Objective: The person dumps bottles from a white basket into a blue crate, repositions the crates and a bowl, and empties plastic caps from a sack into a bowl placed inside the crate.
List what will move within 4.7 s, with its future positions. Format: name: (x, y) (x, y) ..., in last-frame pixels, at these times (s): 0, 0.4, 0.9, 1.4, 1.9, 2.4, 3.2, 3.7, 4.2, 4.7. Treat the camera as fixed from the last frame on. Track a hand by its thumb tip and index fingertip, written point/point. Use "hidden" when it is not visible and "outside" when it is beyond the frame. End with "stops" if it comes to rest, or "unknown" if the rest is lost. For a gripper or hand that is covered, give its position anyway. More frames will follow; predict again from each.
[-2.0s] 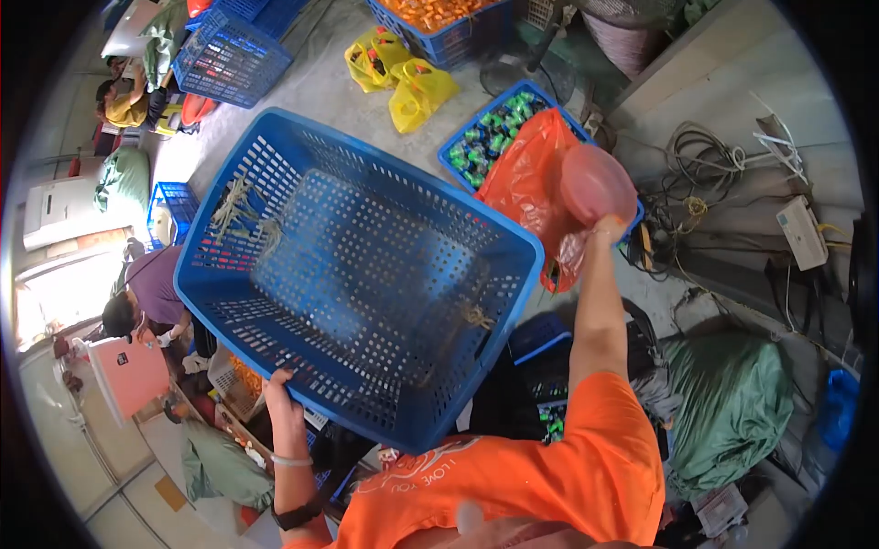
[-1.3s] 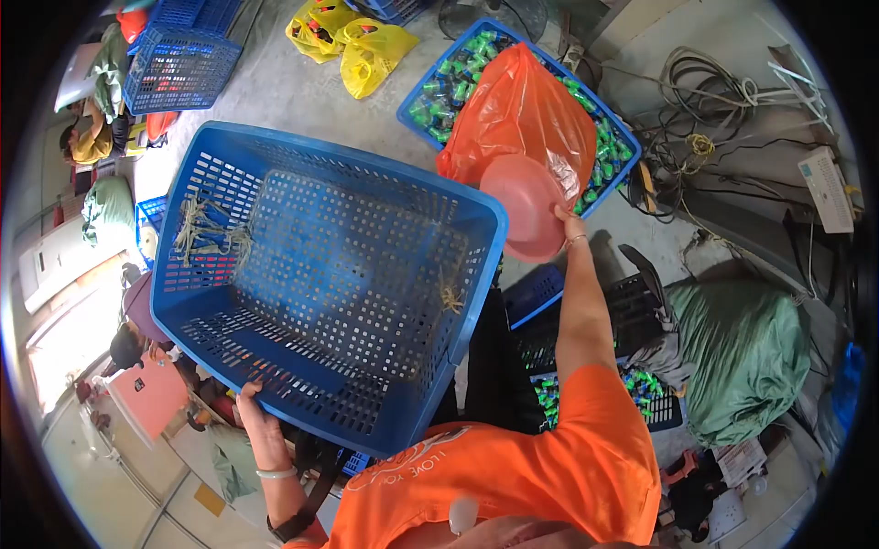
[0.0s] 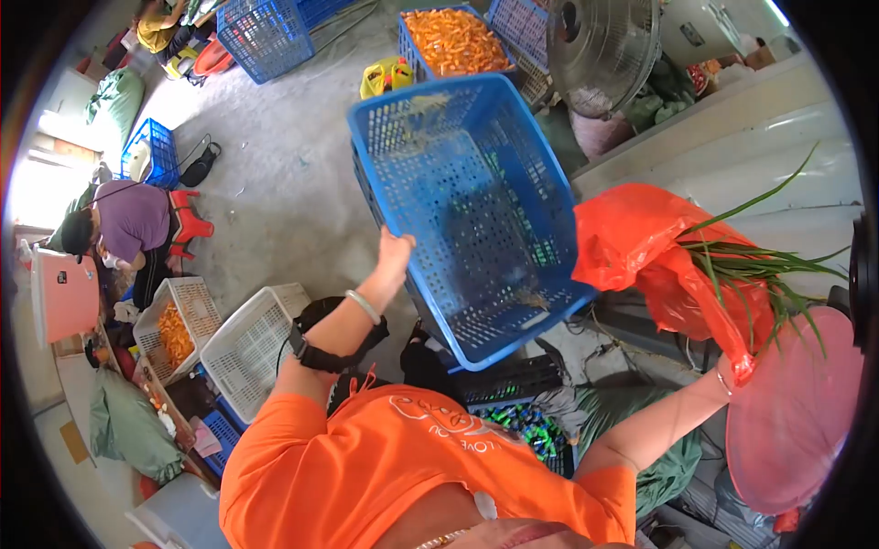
empty blue plastic crate: (470, 220) (465, 202) (480, 201) (362, 447) stops
pink plastic bowl: (794, 409) (699, 287) (559, 300) (518, 294) (455, 412) (484, 485) (496, 471) stops
red plastic bag of green onions: (670, 264) (531, 226) (489, 266) (487, 258) stops
black waist bag with buckle strap: (343, 327) (331, 303) (331, 295) (279, 380) (220, 458) (286, 496) (385, 492) (399, 473) (346, 463) (279, 443)
left hand: (411, 239)/(409, 220) (409, 231)/(405, 216) (444, 257)/(436, 253) (343, 300)/(355, 291) (255, 396)/(272, 380) (313, 461)/(326, 443) (396, 475)/(406, 462) (404, 465)/(414, 455) (409, 458)/(417, 452) (335, 478)/(345, 477)
right hand: (773, 345)/(778, 320) (644, 265)/(646, 243) (575, 328)/(569, 320) (553, 317)/(551, 325) (481, 447)/(480, 448) (472, 499)/(474, 501) (371, 474)/(372, 473) (329, 464)/(334, 454) (337, 454)/(338, 449) (308, 495)/(307, 490)

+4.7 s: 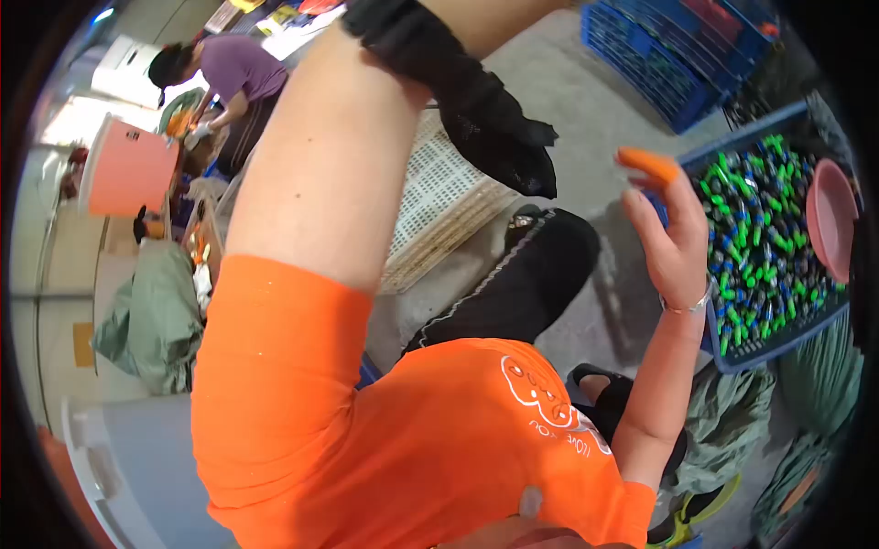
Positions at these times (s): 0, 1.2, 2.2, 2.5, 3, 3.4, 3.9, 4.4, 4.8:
black waist bag with buckle strap: (497, 137) (360, 313) hidden hidden hidden (376, 369) hidden hidden hidden
right hand: (631, 193)/(628, 161) (234, 356)/(251, 352) (211, 473)/(216, 457) outside outside outside (590, 328)/(583, 316) (583, 329)/(582, 322) (599, 326)/(594, 321)

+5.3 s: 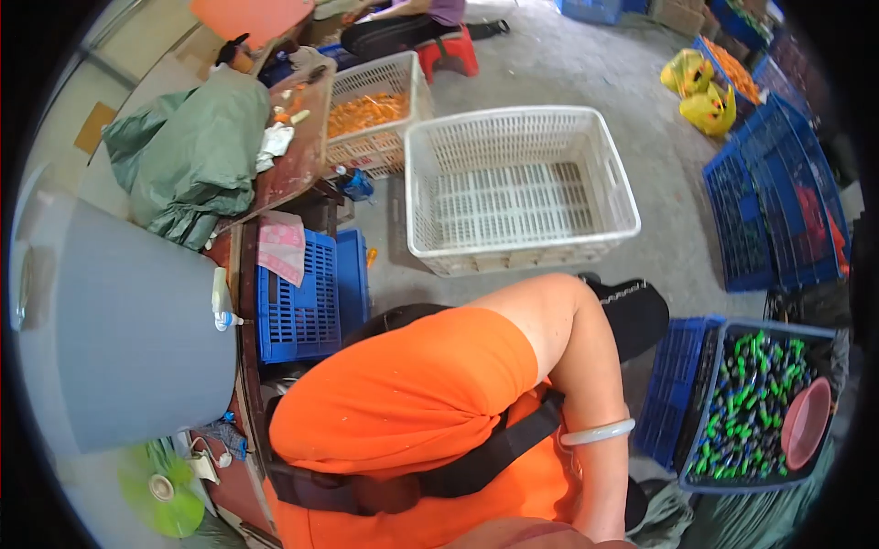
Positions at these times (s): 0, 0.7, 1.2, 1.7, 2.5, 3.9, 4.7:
black waist bag with buckle strap: (398, 321) (398, 321) hidden hidden hidden (373, 349) (428, 305)
left hand: outside (610, 535)/(617, 535) (657, 354)/(660, 343) (659, 352)/(659, 344) (655, 358)/(658, 357) (697, 284)/(705, 289) (401, 311)/(406, 298)
right hand: (611, 404)/(612, 399) (622, 416)/(623, 412) (619, 411)/(620, 406) (623, 409)/(624, 405) (532, 390)/(529, 355) (315, 293)/(338, 288) (420, 281)/(428, 292)

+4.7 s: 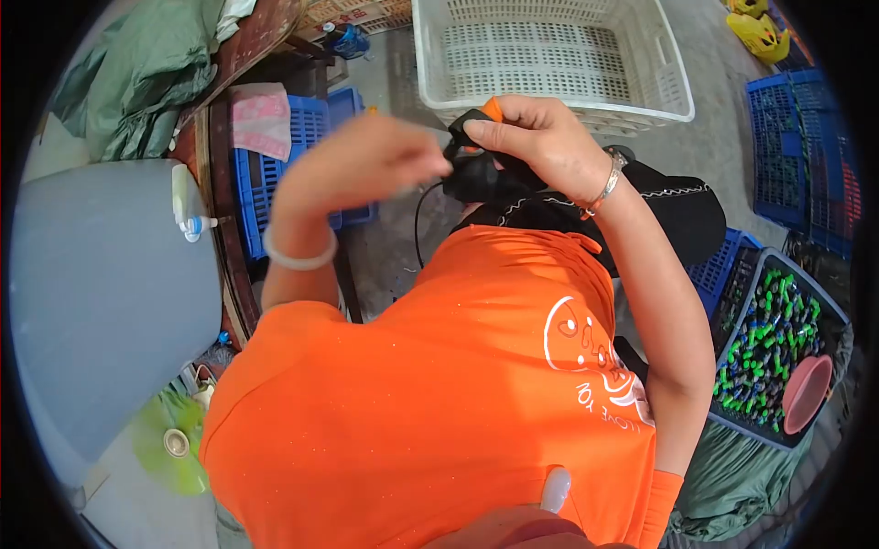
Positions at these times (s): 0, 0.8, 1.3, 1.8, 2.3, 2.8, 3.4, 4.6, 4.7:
blue-grey crate of small green-capped bottles: (773, 350) (773, 350) (773, 350) (773, 350) (773, 350) (773, 353) (756, 346) (741, 327) (742, 326)
bright blue slotted crate: (714, 274) (714, 274) (714, 274) (714, 274) (714, 274) (714, 274) (705, 312) hidden hidden
black waist bag with buckle strap: (483, 167) (417, 211) (421, 236) (432, 232) hidden hidden hidden hidden hidden
empty white plastic basket: (547, 58) (547, 58) (547, 58) (547, 58) (570, 57) (607, 53) (592, 42) stops
left hand: (433, 176)/(437, 158) (401, 220)/(388, 233) (416, 284)/(415, 279) (503, 149)/(504, 135) (576, 112)/(563, 103) (644, 115)/(641, 95) (751, 289)/(752, 292) (698, 273)/(700, 273) (701, 275)/(705, 278)
right hand: (468, 132)/(477, 149) (777, 488)/(769, 487) (739, 548)/(727, 533) outside/(709, 548) (737, 369)/(732, 369) (719, 370)/(729, 374) (716, 372)/(723, 366) (662, 371)/(675, 363) (660, 370)/(674, 362)

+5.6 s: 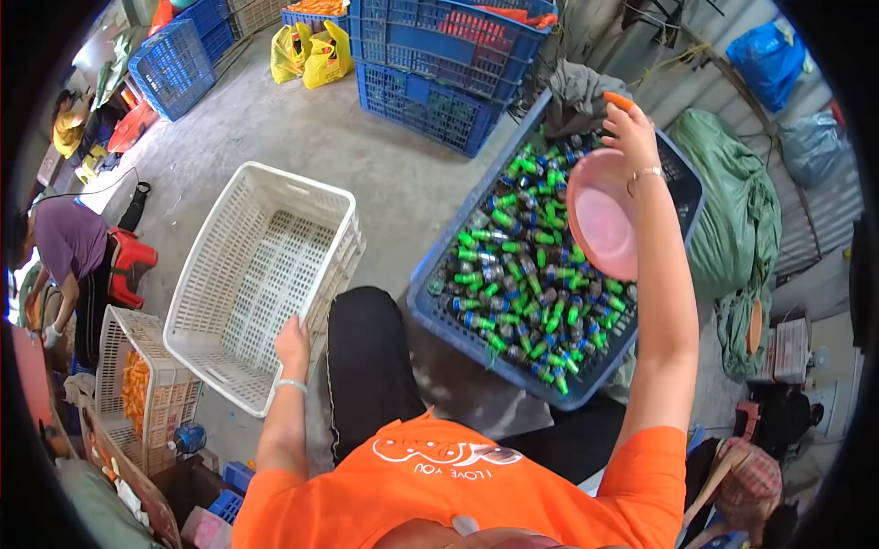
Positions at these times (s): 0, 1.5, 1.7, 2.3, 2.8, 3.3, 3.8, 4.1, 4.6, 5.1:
pink plastic bowl: (608, 214) (608, 214) (608, 214) (608, 214) (608, 214) (608, 214) (608, 214) (608, 214) (678, 207) (622, 206)
blue-grey crate of small green-capped bottles: (549, 254) (549, 254) (549, 254) (549, 254) (549, 254) (549, 254) (540, 281) (544, 267) (558, 252) (556, 260)
empty white plastic basket: (264, 285) (290, 266) stops
grey cloth: (582, 93) (262, 293) (273, 345) (307, 325) stops
left hand: (307, 320)/(297, 326) (241, 302)/(244, 281) (258, 326)/(265, 309) (276, 314)/(281, 301) (287, 302)/(283, 292) (441, 346)/(446, 336) (518, 316)/(532, 295) (504, 332)/(514, 309) (494, 374)/(503, 353) (489, 369)/(505, 355)
right hand: (609, 108)/(610, 97) (312, 211)/(306, 209) (375, 254)/(366, 242) (553, 353)/(543, 336) (604, 398)/(604, 386) outside (661, 540)/(674, 510) (650, 289)/(653, 293) (679, 249)/(706, 239) (632, 256)/(663, 234)

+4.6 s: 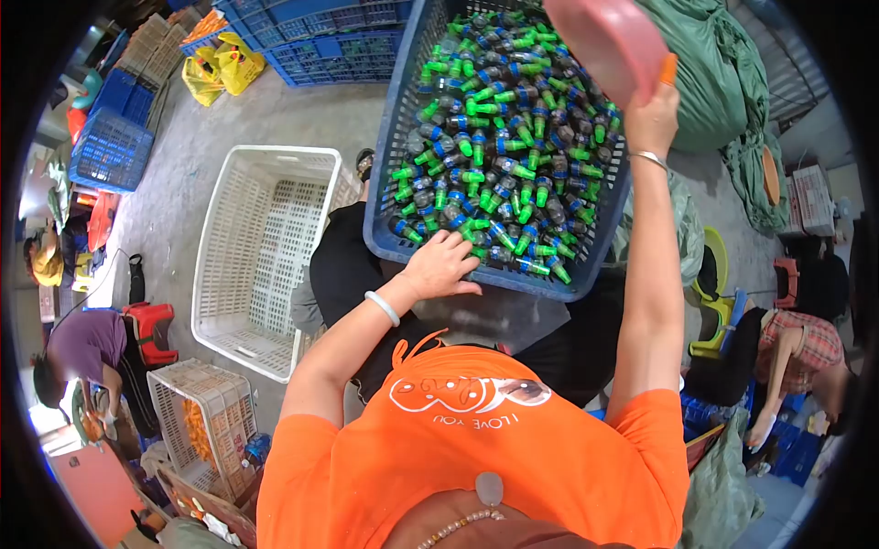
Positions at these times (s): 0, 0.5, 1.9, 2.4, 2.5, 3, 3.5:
pink plastic bowl: (608, 44) (543, 65) (527, 89) stops
blue-grey crate of small green-capped bottles: (508, 137) (509, 146) (563, 165) stops
small pale green woven sack: (680, 231) (680, 231) (680, 231) (689, 254) (697, 251) (689, 264) (699, 277)
left hand: (474, 284)/(476, 260) (469, 281)/(480, 261) (511, 201)/(523, 163) (554, 231)/(563, 208) (605, 244)/(620, 224) (656, 299)/(669, 275) (690, 296)/(690, 280)
right hand: (632, 90)/(661, 71) (579, 114)/(602, 78) (657, 177)/(684, 168) (743, 300)/(742, 288) (758, 295)/(756, 282) (755, 301)/(753, 290) (768, 280)/(767, 266)

